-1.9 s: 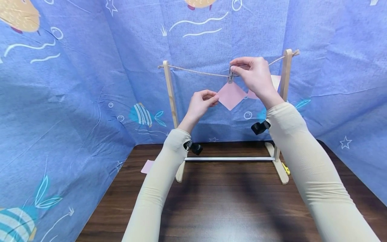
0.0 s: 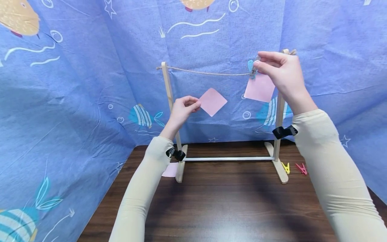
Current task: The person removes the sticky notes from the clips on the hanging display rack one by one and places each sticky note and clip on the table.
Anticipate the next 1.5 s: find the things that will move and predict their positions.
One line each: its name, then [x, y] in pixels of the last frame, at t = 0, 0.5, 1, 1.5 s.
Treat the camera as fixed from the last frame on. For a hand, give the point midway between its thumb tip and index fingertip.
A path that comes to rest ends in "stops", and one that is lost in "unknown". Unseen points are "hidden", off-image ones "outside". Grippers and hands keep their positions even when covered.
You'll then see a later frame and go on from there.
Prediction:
pink sticky note: [212, 101] [181, 107] [156, 122] [160, 155]
gray clothespin: [253, 71] [292, 72] [314, 90] [322, 128]
left hand: [201, 102] [169, 106] [144, 119] [151, 150]
right hand: [258, 57] [298, 59] [319, 78] [327, 119]

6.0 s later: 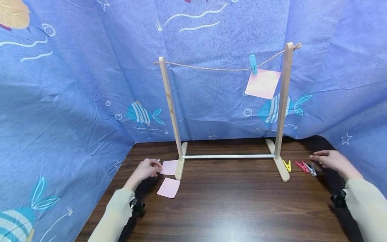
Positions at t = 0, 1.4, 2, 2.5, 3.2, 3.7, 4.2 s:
left hand: [161, 170] [205, 126] [233, 98] [251, 90] [253, 91] [251, 92] [250, 92]

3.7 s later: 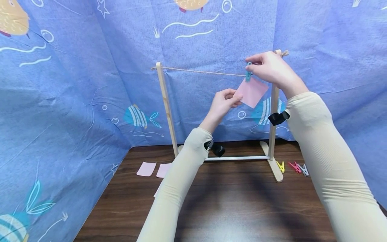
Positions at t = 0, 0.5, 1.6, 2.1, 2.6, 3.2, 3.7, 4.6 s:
pink sticky note: [252, 91] [251, 92] [252, 93] [252, 94] [243, 95] [207, 94] [162, 99] [123, 141]
turquoise clothespin: [249, 73] [248, 74] [248, 68] [250, 62] [256, 63] [278, 67] [300, 79] [322, 119]
left hand: [244, 94] [242, 95] [243, 96] [244, 97] [234, 98] [199, 98] [155, 104] [115, 148]
right hand: [248, 59] [248, 59] [246, 53] [249, 48] [257, 49] [281, 54] [306, 66] [328, 109]

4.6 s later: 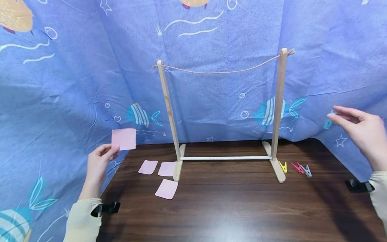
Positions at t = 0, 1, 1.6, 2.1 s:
pink sticky note: [124, 139] [129, 171] [137, 181] [138, 183]
turquoise clothespin: [329, 121] [325, 166] [304, 176] [298, 185]
left hand: [117, 146] [123, 180] [129, 190] [130, 194]
right hand: [335, 111] [328, 159] [304, 167] [294, 176]

